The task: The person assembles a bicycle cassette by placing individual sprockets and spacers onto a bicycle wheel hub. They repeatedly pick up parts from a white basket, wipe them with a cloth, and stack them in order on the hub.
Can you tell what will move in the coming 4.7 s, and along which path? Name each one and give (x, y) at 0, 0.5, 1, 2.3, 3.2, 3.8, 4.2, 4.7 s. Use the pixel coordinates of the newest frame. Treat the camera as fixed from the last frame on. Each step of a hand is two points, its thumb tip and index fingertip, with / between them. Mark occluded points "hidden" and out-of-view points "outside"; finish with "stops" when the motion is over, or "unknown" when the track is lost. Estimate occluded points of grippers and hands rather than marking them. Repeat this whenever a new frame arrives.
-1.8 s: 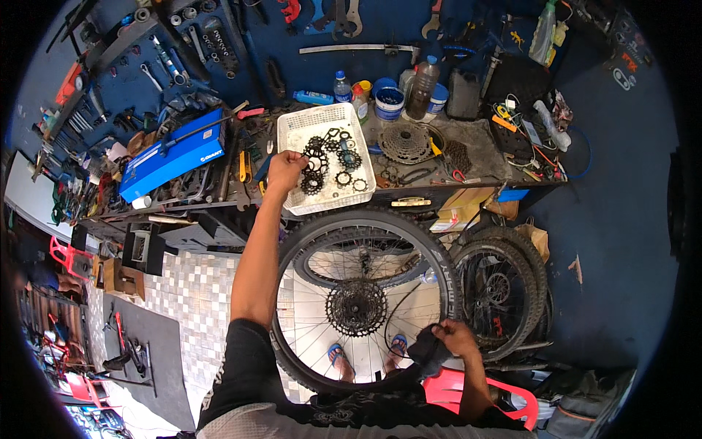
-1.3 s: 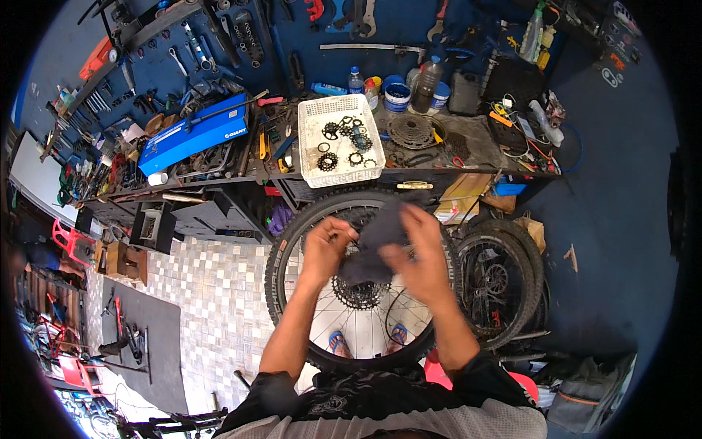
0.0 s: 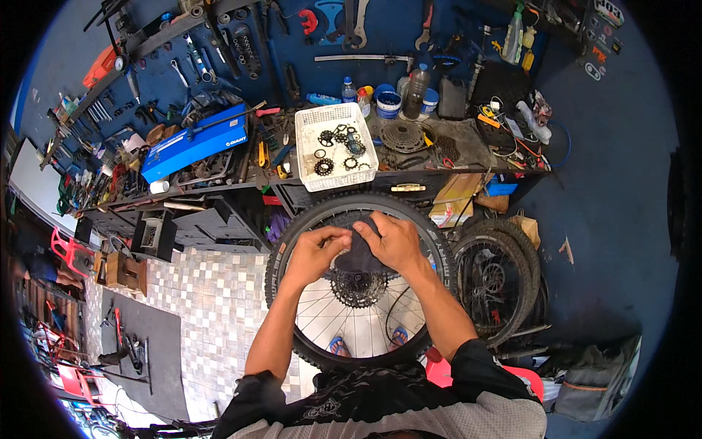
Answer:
dark grey cloth: (360, 248) (391, 232) (386, 223) (424, 283) (408, 295) (409, 299) stops
large black sprocket: (356, 236) (358, 235) (369, 231) (353, 254) stops
left hand: (341, 237)/(345, 236) (347, 239)/(343, 247) (371, 246)/(369, 251) (336, 253)/(338, 262) stops
right hand: (358, 225)/(375, 226) (426, 193)/(415, 195) (386, 205)/(388, 207) (424, 250)/(418, 247) (399, 268)/(391, 262) (396, 273)/(389, 266) (395, 275)/(388, 269) (392, 276)/(385, 270)

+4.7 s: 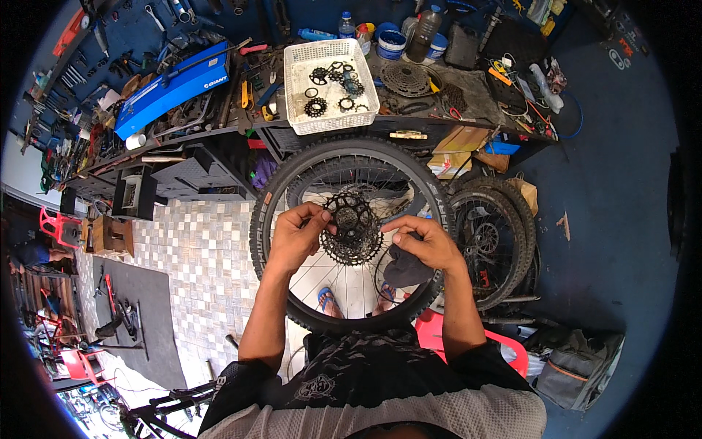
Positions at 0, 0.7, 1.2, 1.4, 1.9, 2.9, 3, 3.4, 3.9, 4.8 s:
dark grey cloth: (406, 267) (381, 273) (382, 257) (383, 255) (384, 254) (382, 254) (382, 255) (393, 260) (399, 267) (399, 265)
large black sprocket: (346, 215) (352, 236) stops
left hand: (327, 213)/(329, 219) (352, 261)/(359, 244) (342, 244)/(341, 242) (343, 243)/(341, 241) (345, 243)/(342, 243) (345, 246)/(342, 249) (344, 246)/(339, 250) (346, 238)/(340, 225) (360, 247)/(365, 214) (350, 244)/(354, 227)
right hand: (394, 239)/(385, 230) (372, 235)/(371, 243) (362, 235)/(368, 236) (361, 234)/(368, 234) (362, 234)/(369, 230) (361, 232)/(371, 228) (361, 232)/(373, 226) (381, 232)/(396, 231) (391, 240)/(404, 241) (388, 243)/(400, 242)

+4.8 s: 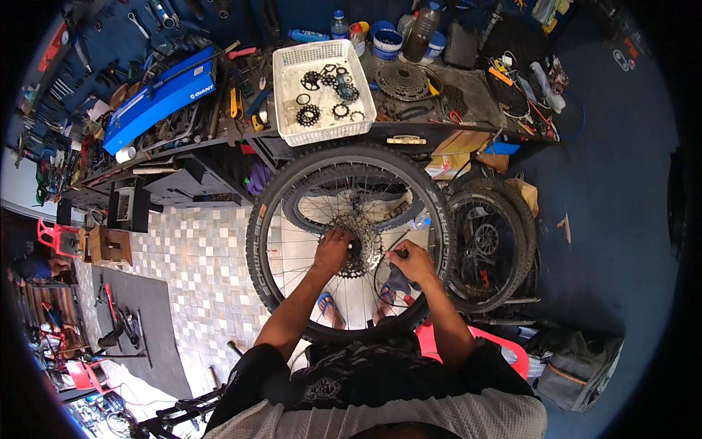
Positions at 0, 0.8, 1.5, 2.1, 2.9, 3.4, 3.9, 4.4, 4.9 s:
dark grey cloth: (398, 277) (402, 278) (409, 266) (355, 217) (356, 222) (386, 194) (373, 210) (418, 231) (411, 255)
medium black sprocket: (348, 92) (348, 92) (341, 94) (350, 227) (343, 229) (337, 213) (353, 228) (342, 237) (339, 247)
left hand: (348, 255)/(352, 238) (359, 217)/(358, 203) (333, 90)/(333, 91) (350, 232)/(348, 230) (338, 236)/(338, 233) (320, 221)/(316, 223) (351, 233)/(347, 232) (325, 246)/(327, 248) (312, 249)/(323, 244)
right hand: (388, 255)/(399, 252) (391, 257)/(400, 255) (422, 258)/(422, 253) (343, 210)/(357, 210) (357, 198)/(364, 192) (431, 167)/(400, 170) (355, 197)/(366, 195) (433, 200)/(422, 196) (422, 225)/(423, 243)

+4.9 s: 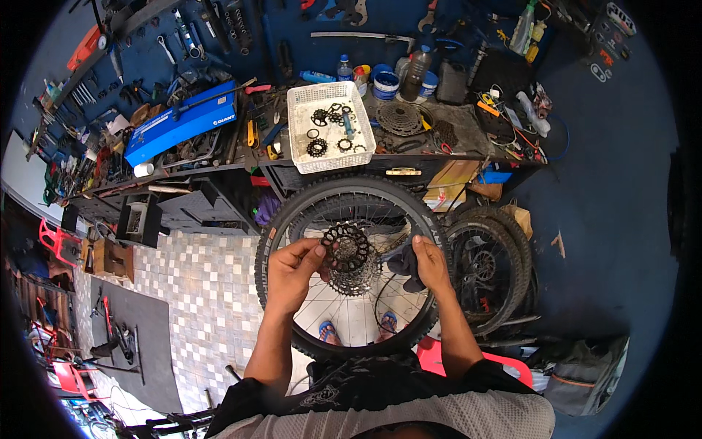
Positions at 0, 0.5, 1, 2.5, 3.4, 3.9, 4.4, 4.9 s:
dark grey cloth: (407, 267) (400, 269) (391, 275) (387, 284) (381, 287) (380, 292) stops
medium black sprocket: (344, 247) (340, 250) (344, 253) (347, 253) (353, 259) (354, 269) stops
left hand: (321, 248)/(331, 246) (316, 248)/(326, 247) (322, 248)/(329, 249) (326, 249)/(331, 247) (341, 260)/(342, 248) (344, 270)/(345, 266) stops
right hand: (415, 238)/(418, 256) (399, 250)/(393, 241) (386, 252)/(381, 238) (378, 264)/(371, 255) (365, 266)/(366, 267) (361, 277)/(362, 256) (363, 279)/(361, 255) (362, 280)/(365, 259)

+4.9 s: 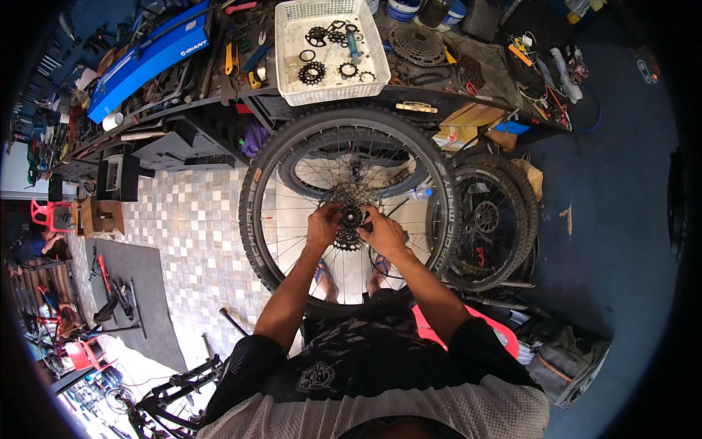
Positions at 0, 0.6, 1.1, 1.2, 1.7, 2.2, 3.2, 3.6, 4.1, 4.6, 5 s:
dark grey cloth: (377, 248) (377, 230) (422, 240) (422, 237) (412, 232) (419, 208) (414, 232) (431, 202) (366, 136) (396, 161) (419, 144)
thin black spacer ring: (307, 55) (307, 55) (307, 55) (307, 55) (295, 49) (309, 53) (310, 76) (334, 78) (365, 147) (370, 158) (341, 138)
left hand: (339, 216)/(340, 207) (349, 228)/(347, 202) (333, 129)/(329, 113) (320, 86)/(318, 73) (308, 61)/(300, 60) (307, 59)/(302, 58) (306, 78)/(301, 82) (319, 78)/(321, 80) (372, 160)/(371, 156) (358, 159)/(357, 159) (331, 148)/(327, 144)
right hand: (360, 231)/(366, 206) (367, 226)/(377, 205) (443, 213)/(431, 212) (448, 215)/(435, 211) (430, 223)/(425, 211) (438, 201)/(435, 190) (434, 219)/(429, 206) (452, 190)/(451, 175) (385, 112)/(378, 124) (416, 139)/(406, 124) (450, 95)/(431, 100)

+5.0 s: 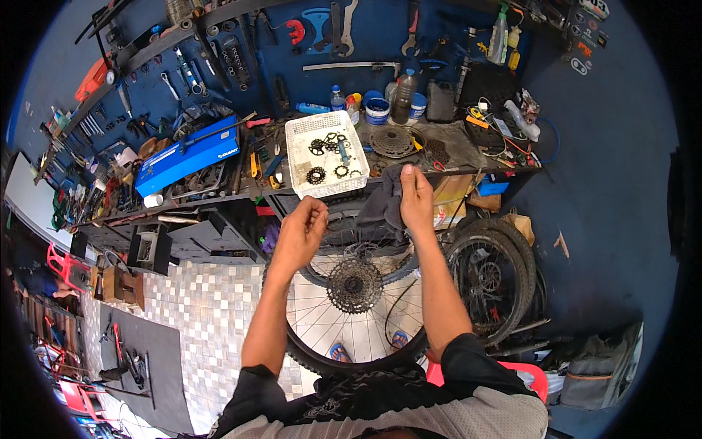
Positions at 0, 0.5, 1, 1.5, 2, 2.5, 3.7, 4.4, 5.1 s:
dark grey cloth: (383, 206) (359, 213) (357, 232) (359, 237) (368, 253) (362, 245) (379, 299) (413, 321) (414, 318)
thin black spacer ring: (332, 209) (355, 221) (352, 229) (353, 235) (355, 241) (357, 248) (357, 279) (357, 286) (357, 276)
left hand: (327, 216)/(325, 214) (353, 230)/(351, 226) (352, 235)/(348, 230) (356, 240)/(356, 241) (354, 257)/(354, 252) (355, 254)/(349, 255) (357, 290)/(358, 268) (357, 298)/(357, 280) (345, 230)/(339, 220)
right hand: (394, 169)/(386, 177) (365, 198)/(367, 197) (360, 218)/(365, 212) (351, 213)/(359, 218) (376, 218)/(372, 218) (363, 210)/(354, 219) (363, 281)/(369, 282) (402, 303)/(408, 303) (402, 302)/(408, 303)

